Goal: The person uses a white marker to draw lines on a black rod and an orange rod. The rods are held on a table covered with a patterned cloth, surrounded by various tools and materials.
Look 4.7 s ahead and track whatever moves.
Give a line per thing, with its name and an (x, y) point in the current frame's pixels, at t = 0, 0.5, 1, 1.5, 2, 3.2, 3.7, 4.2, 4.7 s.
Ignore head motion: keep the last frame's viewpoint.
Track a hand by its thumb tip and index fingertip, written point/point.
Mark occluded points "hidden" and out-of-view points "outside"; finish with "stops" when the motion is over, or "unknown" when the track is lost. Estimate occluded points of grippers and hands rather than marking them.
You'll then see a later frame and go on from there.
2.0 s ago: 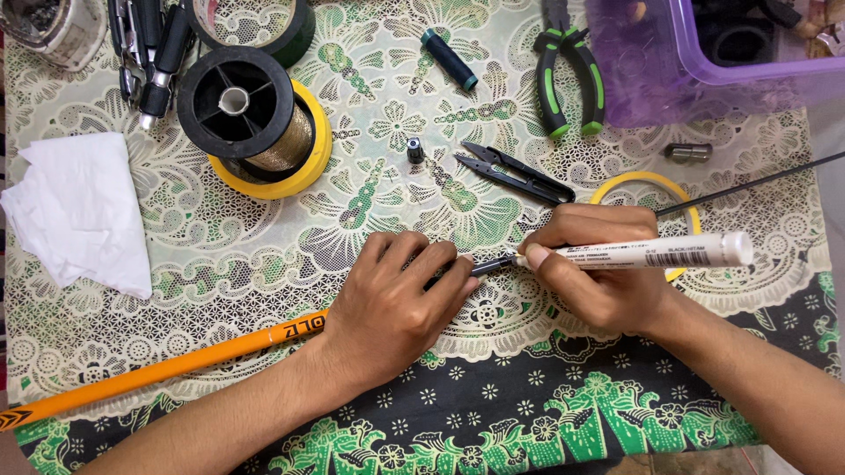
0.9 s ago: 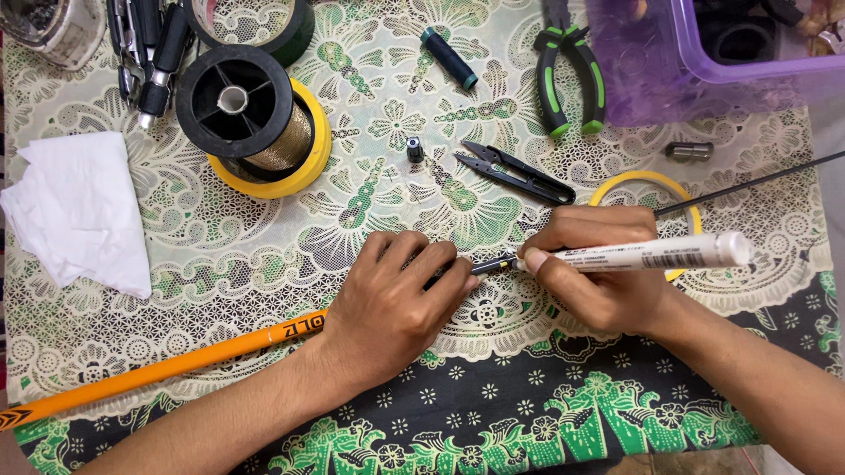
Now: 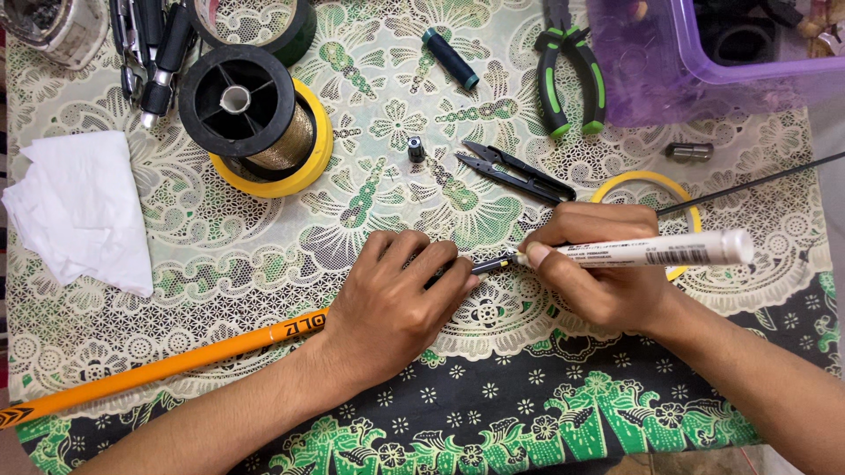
white marker pen: (634, 253) (633, 256) (632, 259) (628, 260) (623, 242) (616, 252) (638, 239) (639, 237) (545, 287)
left hand: (481, 273)/(460, 273) (481, 273)/(460, 270) (482, 275)/(460, 271) (481, 274)/(459, 272) (483, 273)/(457, 273) (479, 275)/(456, 273) (482, 276)/(462, 269) (485, 281)/(461, 268) (447, 310)/(447, 250)
right hand: (531, 246)/(532, 263) (528, 247)/(528, 263) (525, 251)/(525, 264) (525, 252)/(527, 269) (515, 247)/(514, 254) (518, 249)/(521, 260) (532, 241)/(525, 252) (541, 228)/(523, 203) (509, 272)/(497, 255)

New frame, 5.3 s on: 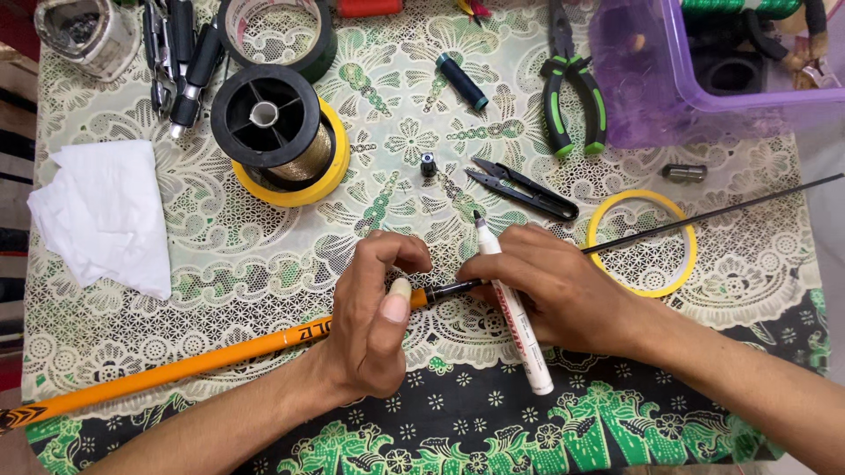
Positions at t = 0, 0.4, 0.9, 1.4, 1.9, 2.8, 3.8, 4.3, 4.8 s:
white marker pen: (511, 305) (507, 303) (566, 291) (632, 272) (616, 262) stops
left hand: (397, 295)/(419, 259) (399, 298)/(422, 278) (487, 294)/(473, 271) (486, 287)/(473, 277) (484, 287)/(471, 277) (474, 282)/(468, 283) stops
right hand: (480, 290)/(464, 276) (464, 304)/(459, 275) (517, 290)/(523, 260) (533, 268)/(517, 251) (519, 262)/(518, 270) (517, 263)/(511, 273) (521, 263)/(519, 278) stops

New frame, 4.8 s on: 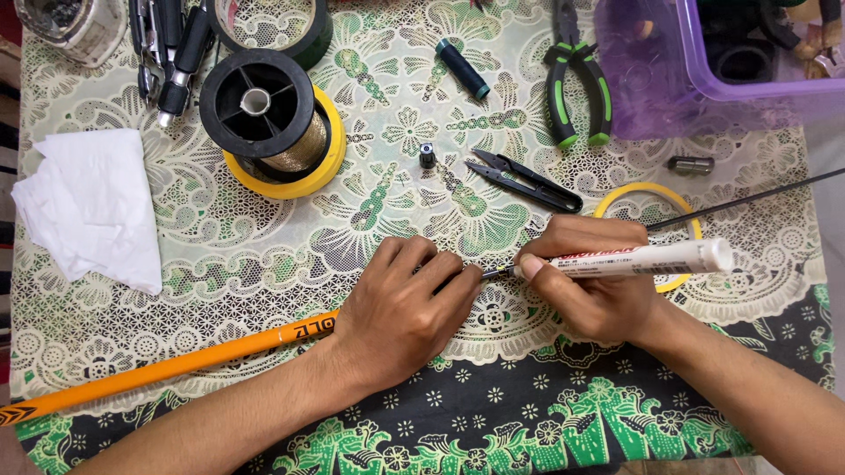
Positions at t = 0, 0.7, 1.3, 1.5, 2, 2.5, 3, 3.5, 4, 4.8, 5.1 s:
right hand: (528, 254)/(524, 269) (527, 256)/(526, 271) (529, 254)/(526, 268) (530, 253)/(526, 268) (528, 255)/(527, 269) (524, 258)/(521, 270) (522, 259)/(520, 273) stops

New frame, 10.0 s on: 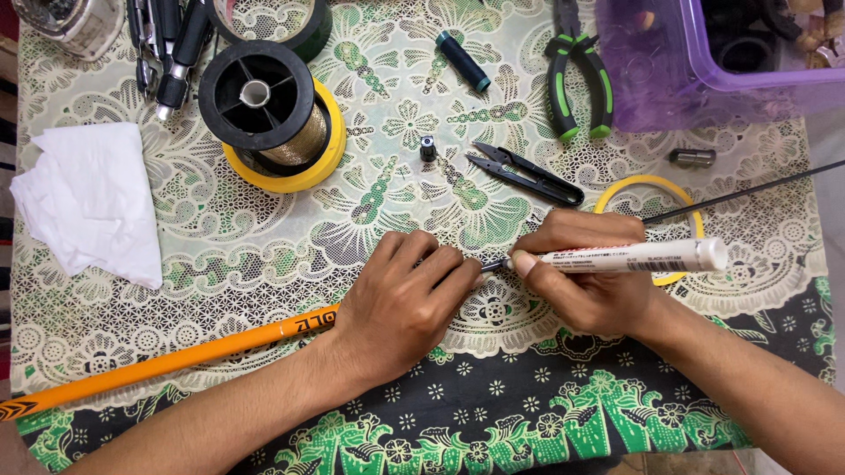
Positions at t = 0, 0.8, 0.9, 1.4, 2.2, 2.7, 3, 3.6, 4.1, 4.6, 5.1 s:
right hand: (517, 252)/(517, 264) (511, 254)/(509, 264) (513, 254)/(510, 265) (511, 252)/(510, 263) (515, 254)/(518, 266) (525, 246)/(521, 255) (524, 250)/(517, 245) (528, 246)/(523, 255) stops

